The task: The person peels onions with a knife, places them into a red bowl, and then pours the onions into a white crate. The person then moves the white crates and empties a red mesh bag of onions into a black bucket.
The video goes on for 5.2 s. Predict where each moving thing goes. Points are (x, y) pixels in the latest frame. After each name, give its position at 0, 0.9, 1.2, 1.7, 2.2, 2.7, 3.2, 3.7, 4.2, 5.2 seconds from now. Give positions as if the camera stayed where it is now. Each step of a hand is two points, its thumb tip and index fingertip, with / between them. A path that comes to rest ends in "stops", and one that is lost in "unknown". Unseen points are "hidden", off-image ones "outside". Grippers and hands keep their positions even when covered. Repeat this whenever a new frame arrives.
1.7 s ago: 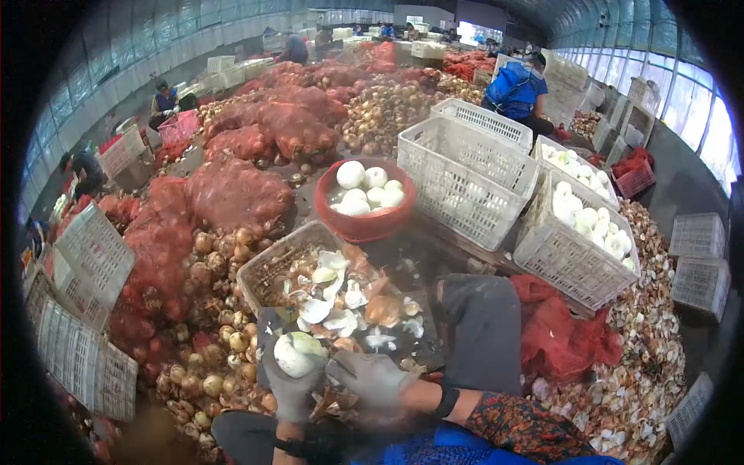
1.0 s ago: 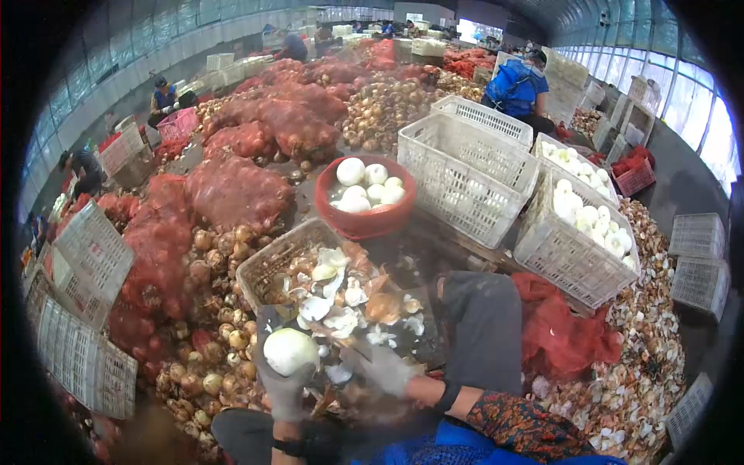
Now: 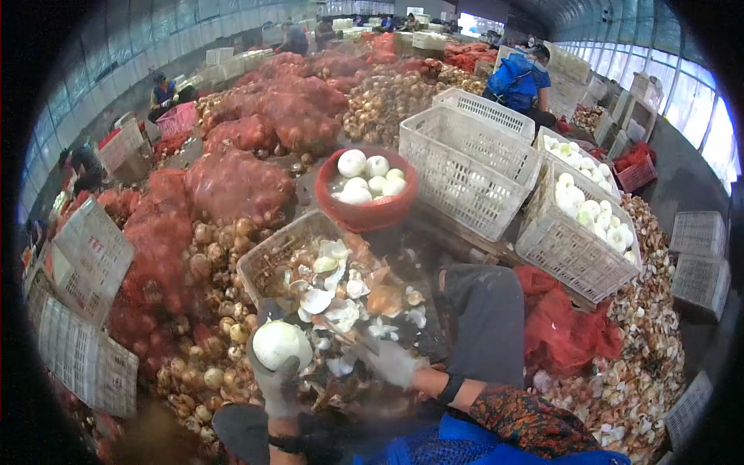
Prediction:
large peeled white onion: (281, 346) (292, 349) (284, 351) (302, 350) (306, 346) (311, 350) (308, 351) (310, 352) (316, 356) (318, 359)
small paring knife: (342, 336) (313, 356) (354, 332) (327, 345) (334, 342) (338, 364) (331, 364) (347, 360) (356, 355) (340, 356)
left hand: (296, 360)/(263, 329) (297, 364)/(281, 333) (280, 366)/(272, 334) (308, 368)/(296, 333) (321, 364)/(297, 329) (341, 368)/(303, 330) (335, 365)/(292, 331) (338, 371)/(301, 334) stops
right hand: (354, 348)/(359, 347) (335, 369)/(341, 360) (361, 345)/(363, 341) (337, 365)/(336, 355) (345, 364)/(344, 355) (345, 373)/(348, 360) (350, 373)/(350, 361) (358, 368)/(364, 358) (371, 364)/(376, 358) (358, 368)/(363, 359)

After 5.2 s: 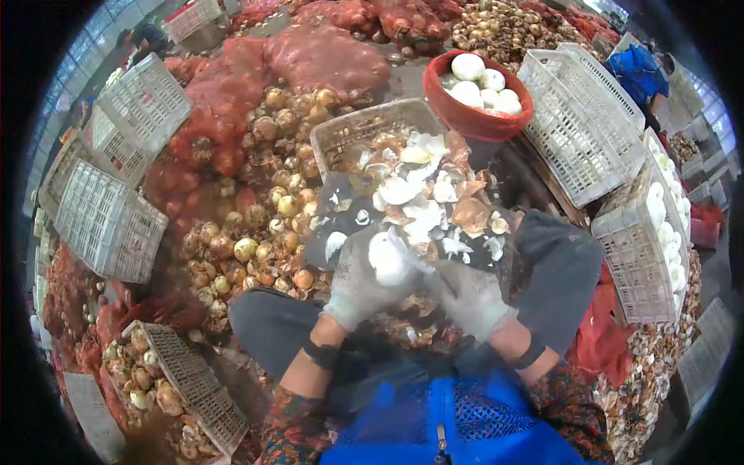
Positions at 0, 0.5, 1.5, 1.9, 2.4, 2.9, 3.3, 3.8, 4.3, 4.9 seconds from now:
large peeled white onion: (391, 258) (392, 257) (403, 262) (415, 253) (410, 235) (419, 228) (431, 231) (441, 244) (451, 247) (456, 259)
small paring knife: (416, 263) (412, 264) (446, 262) (446, 253) (462, 237) (480, 235) (481, 237) (479, 246) (489, 252) (486, 260)
left hand: (408, 283)/(381, 228) (404, 282)/(377, 225) (418, 292)/(392, 231) (426, 279)/(402, 228) (410, 257)/(396, 215) (434, 249)/(405, 211) (420, 242)/(417, 211) (434, 249)/(422, 219) (448, 256)/(433, 223) (455, 264)/(442, 234)
right hand: (434, 283)/(438, 273) (428, 282)/(430, 274) (456, 281)/(452, 274) (460, 270)/(448, 270) (475, 267)/(464, 260) (493, 258)/(483, 249) (493, 264)/(484, 260) (493, 266)/(485, 268) (501, 273)/(493, 270) (496, 277)/(493, 271)

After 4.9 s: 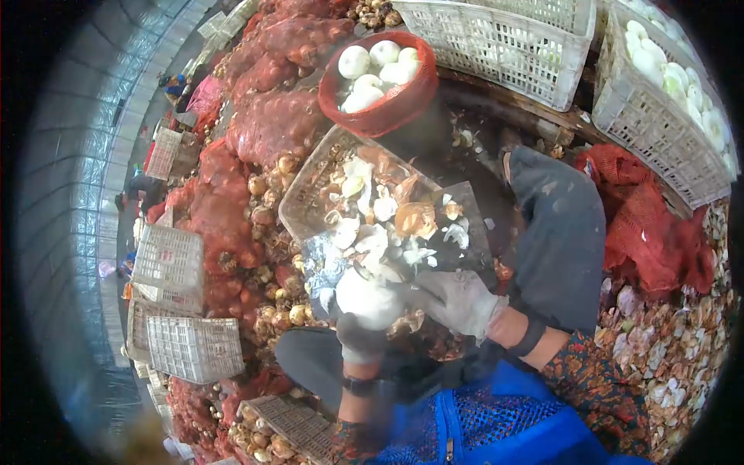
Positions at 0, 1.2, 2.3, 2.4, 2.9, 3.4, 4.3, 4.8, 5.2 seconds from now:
large peeled white onion: (370, 298) (378, 320) (375, 316) (376, 318) (375, 318) (360, 313) (368, 311) (366, 309) (335, 323)
small paring knife: (399, 286) (382, 319) (385, 315) (386, 314) (406, 299) (387, 303) (382, 321) (386, 315) (415, 271)
left hand: (345, 316)/(363, 273) (328, 342)/(366, 299) (355, 346)/(358, 301) (357, 352)/(365, 300) (368, 355)/(361, 306) (320, 346)/(343, 305) (334, 338)/(356, 294) (336, 335)/(362, 296) (298, 352)/(325, 296)
right hand: (412, 301)/(422, 288) (405, 330)/(414, 317) (402, 330)/(412, 319) (404, 329)/(417, 318) (427, 310)/(426, 300) (406, 322)/(413, 312) (404, 333)/(418, 318) (405, 325)/(420, 315) (429, 282)/(435, 286)

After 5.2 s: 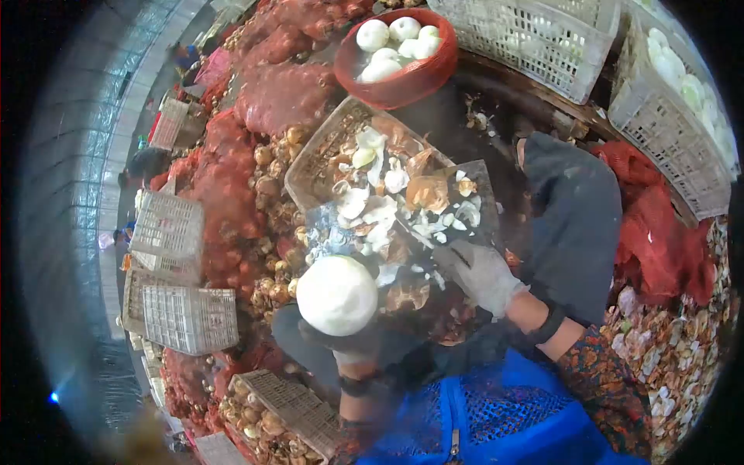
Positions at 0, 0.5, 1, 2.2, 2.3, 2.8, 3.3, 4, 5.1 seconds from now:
large peeled white onion: (337, 295) (373, 289) (354, 212) (393, 36) stops
small paring knife: (427, 243) (405, 266) (442, 240) (391, 254) (384, 242) (366, 257) (353, 184) (362, 166) (373, 201)
white plastic crate with a few onions: (525, 36) (525, 36) (525, 36) (525, 36) (525, 36) (525, 36) (525, 36) (525, 36) (486, 1)
pile of onion peels: (389, 189) (389, 189) (389, 189) (389, 189) (389, 189) (384, 188) (357, 156) (366, 156) (340, 180)
left hand: (300, 321)/(331, 264) (324, 307)/(355, 265) (306, 210)/(337, 182) (303, 245)/(297, 236) (305, 245)/(298, 235) (302, 245)/(292, 237) (299, 256)/(294, 249) (329, 240)/(324, 228) (373, 222)/(354, 205)
right hand: (442, 255)/(446, 261) (418, 283)/(431, 277) (447, 249)/(450, 250) (397, 256)/(397, 238) (390, 247)/(395, 233) (409, 260)/(391, 248) (366, 190)/(360, 175) (377, 171)/(369, 160) (513, 2)/outside

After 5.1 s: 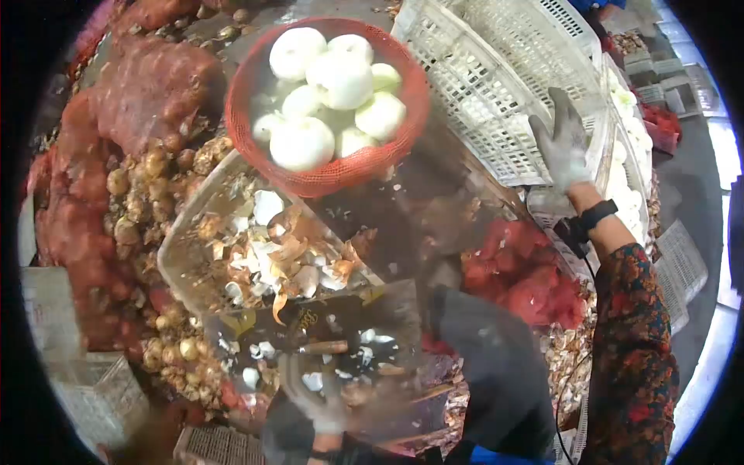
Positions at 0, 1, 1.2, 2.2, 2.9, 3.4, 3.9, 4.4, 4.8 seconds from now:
large peeled white onion: (341, 79) (341, 79) (341, 79) (341, 79) (341, 79) (341, 79) (341, 79) (341, 79) (336, 54)
red mesh bag of peeled onions: (327, 107) (327, 107) (327, 107) (327, 107) (327, 107) (327, 107) (329, 139) (319, 106) (327, 69)
left hand: (321, 375)/(294, 359) (320, 187)/(321, 184) (309, 212)/(307, 208) (349, 183)/(339, 187) (327, 176)/(330, 188) (252, 152)/(250, 173) (269, 145)/(264, 157) (232, 111)/(225, 120) (253, 100)/(248, 111)
right hand: (536, 119)/(552, 92) (533, 126)/(530, 118) (531, 128)/(528, 118) (527, 131)/(525, 120) (532, 138)/(526, 124) (398, 50)/(400, 54) (444, 144)/(437, 143) (414, 98)/(400, 89) (358, 24)/(361, 27)

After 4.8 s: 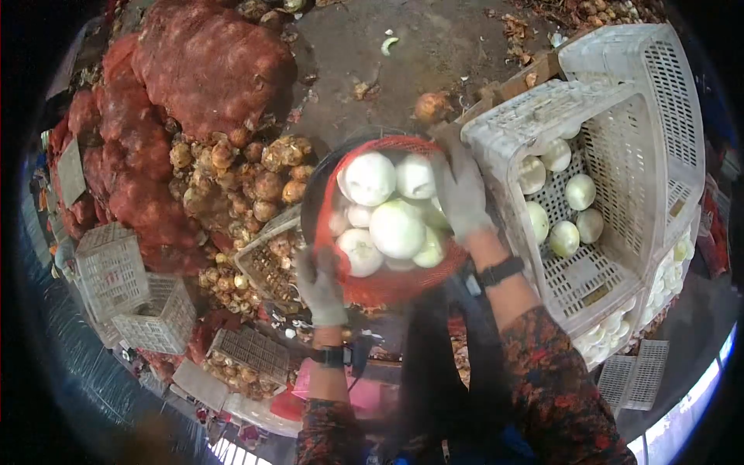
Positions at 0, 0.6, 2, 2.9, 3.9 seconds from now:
large peeled white onion: (398, 228) (396, 228) (391, 278) (386, 247) hidden
red mesh bag of peeled onions: (389, 221) (387, 226) (386, 260) (393, 253) (323, 411)
left hand: (321, 251)/(317, 245) (347, 260)/(345, 271) (337, 318)/(324, 304) (382, 331)/(379, 316) outside/(343, 453)
right hand: (439, 156)/(447, 138) (432, 135)/(438, 133) (467, 241)/(474, 222) (484, 276)/(482, 275) outside

